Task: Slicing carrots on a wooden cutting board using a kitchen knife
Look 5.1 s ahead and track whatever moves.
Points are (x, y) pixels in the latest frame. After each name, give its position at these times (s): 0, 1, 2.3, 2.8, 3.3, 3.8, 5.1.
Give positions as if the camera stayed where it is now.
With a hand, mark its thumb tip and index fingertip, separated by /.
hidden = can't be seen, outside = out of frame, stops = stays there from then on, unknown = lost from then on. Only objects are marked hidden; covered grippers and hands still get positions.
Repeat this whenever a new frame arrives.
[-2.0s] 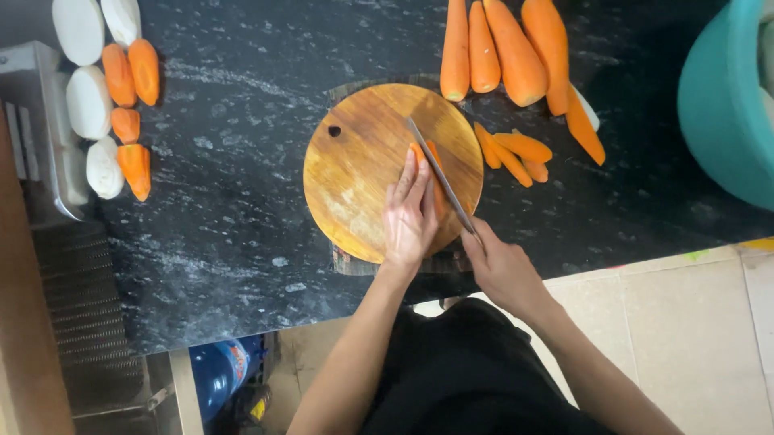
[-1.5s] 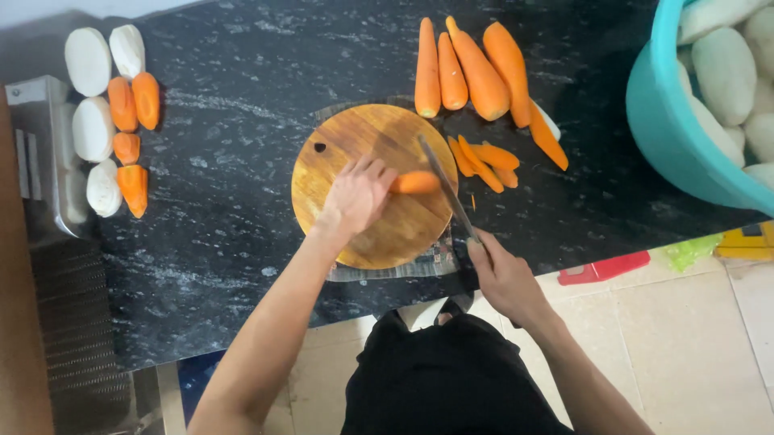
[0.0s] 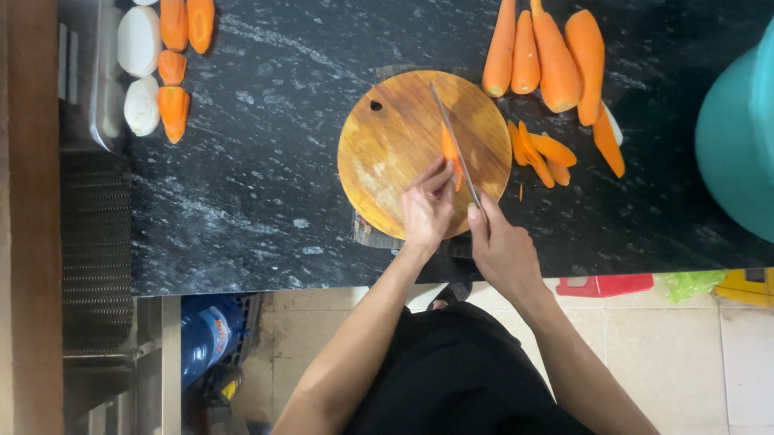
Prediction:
kitchen knife with wooden handle: (467, 176) (466, 179) (472, 199) (463, 177) (465, 187) (466, 192) (467, 201)
short carrot piece: (451, 157) (450, 156) (450, 160) (448, 152) (450, 164) (448, 163) (450, 175)
right hand: (468, 209)/(469, 186) (471, 210)/(471, 196) (474, 236)/(477, 220) (462, 207)/(464, 196) (465, 220)/(468, 206) (470, 225)/(474, 213) (468, 238)/(472, 223)

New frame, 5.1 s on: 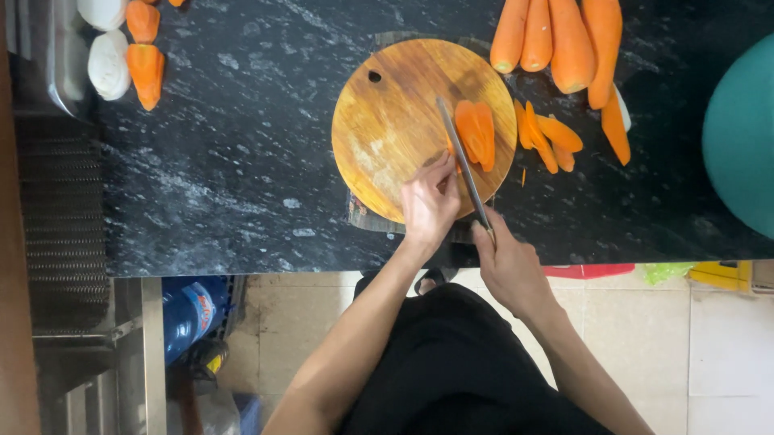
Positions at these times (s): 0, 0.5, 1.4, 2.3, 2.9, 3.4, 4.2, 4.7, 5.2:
kitchen knife with wooden handle: (472, 187) (473, 178) (533, 197) (528, 207) (499, 203) (368, 194) (393, 195) (532, 189) (586, 203)
short carrot piece: (452, 157) (451, 154) (448, 138) (409, 64) stops
stack of carrot slices: (475, 133) (475, 133) (475, 133) (475, 133) (477, 130) (277, 126) (169, 23) (168, 40) (168, 40)
left hand: (455, 171)/(457, 156) (453, 171)/(455, 155) (462, 156)/(447, 126) (429, 96)/(428, 79) (491, 142)/(475, 123) (290, 136)/(270, 121) (177, 42)/(171, 31) (479, 37)/(468, 12) (522, 6)/(509, 21)
right hand: (472, 227)/(475, 210) (474, 208)/(478, 202) (542, 220)/(528, 212) (550, 230)/(526, 225) (510, 225)/(493, 218) (387, 204)/(379, 214) (403, 214)/(396, 221) (533, 210)/(519, 212) (589, 222)/(570, 221)

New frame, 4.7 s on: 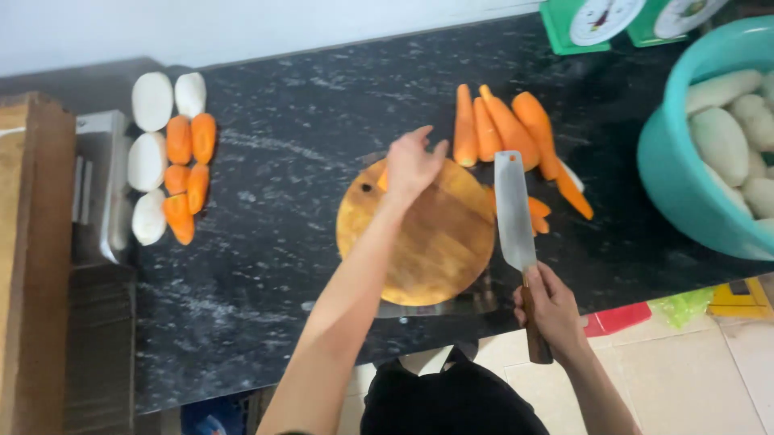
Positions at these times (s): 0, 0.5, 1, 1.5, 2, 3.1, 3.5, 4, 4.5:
kitchen knife with wooden handle: (520, 250) (570, 253) (503, 242) (496, 245) (478, 236) (484, 253) (475, 236) (476, 225) (477, 236)
long peeled carrot: (464, 127) (465, 128) (445, 252) (440, 232) (454, 243) stops
left hand: (444, 142)/(431, 127) (470, 117)/(464, 127) (457, 251)/(443, 233) (416, 245)/(453, 244) (458, 233)/(440, 206) (453, 224)/(454, 204) stops
right hand: (526, 268)/(515, 272) (578, 270)/(562, 272) (514, 261)/(501, 257) (500, 263)/(490, 257) (474, 267)/(474, 241) (502, 290)/(493, 279) (484, 263)/(478, 259) (488, 253)/(478, 249) (494, 267)/(485, 260)

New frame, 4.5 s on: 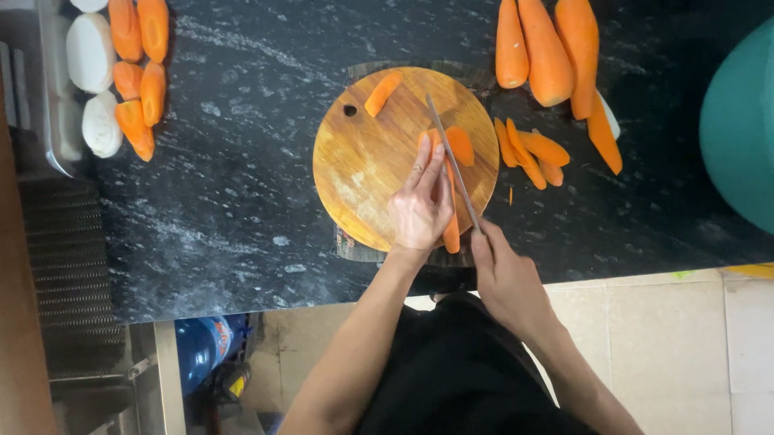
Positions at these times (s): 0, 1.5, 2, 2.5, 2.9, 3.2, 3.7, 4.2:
kitchen knife with wooden handle: (464, 193) (464, 193) (457, 175) (457, 182) (462, 196) (456, 181) (459, 191) (459, 187)
right hand: (475, 235)/(471, 220) (483, 245)/(474, 229) (463, 212)/(460, 204) (468, 227)/(466, 211) (476, 242)/(472, 226) (469, 224)/(467, 213) (469, 236)/(466, 224) (466, 215)/(465, 205)

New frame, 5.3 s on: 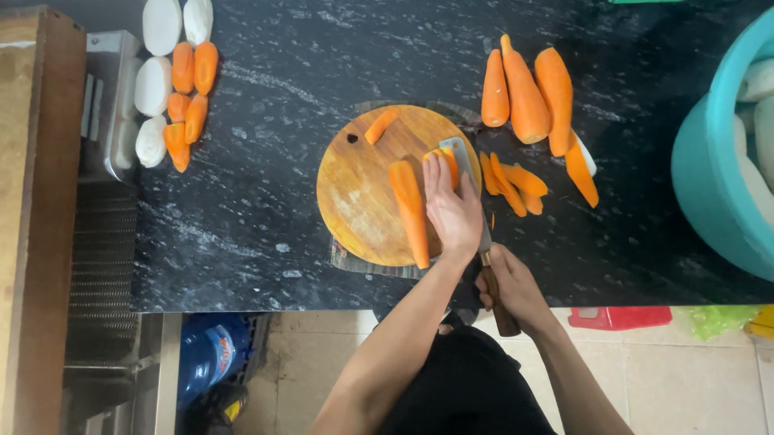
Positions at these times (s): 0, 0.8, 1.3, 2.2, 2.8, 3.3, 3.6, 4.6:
kitchen knife with wooden handle: (480, 230) (478, 220) (453, 216) (449, 220) (450, 219) (449, 192) (449, 193) (454, 210)
long peeled carrot: (410, 210) (410, 210) (410, 210) (405, 210) (434, 195) stops
stack of carrot slices: (445, 167) (354, 138) (154, 182) stops
left hand: (462, 175)/(439, 156) (355, 144)/(337, 124) (156, 184)/(146, 172) (404, 210)/(389, 198) (436, 190)/(434, 165) stops
right hand: (492, 249)/(473, 249) (490, 235)/(486, 256) (466, 226)/(459, 254) (447, 250)/(451, 242) (438, 251)/(454, 220) (450, 226)/(453, 212) (451, 230)/(452, 214) (456, 251)/(459, 235)

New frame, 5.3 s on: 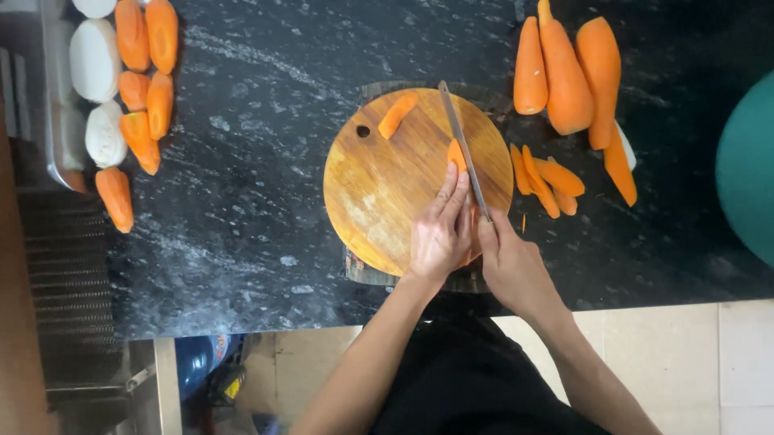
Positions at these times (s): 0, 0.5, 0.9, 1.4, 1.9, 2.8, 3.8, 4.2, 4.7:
kitchen knife with wooden handle: (474, 181) (486, 225) (478, 200) (488, 214) (489, 221) (480, 208) (486, 219) (486, 217) (480, 211)
right hand: (482, 223)/(478, 206) (495, 272)/(489, 252) (479, 233)/(473, 223) (495, 259)/(490, 233) (493, 270)/(488, 242) (478, 235)/(475, 223) (493, 266)/(488, 239) (491, 264)/(488, 240) (486, 253)/(480, 232)

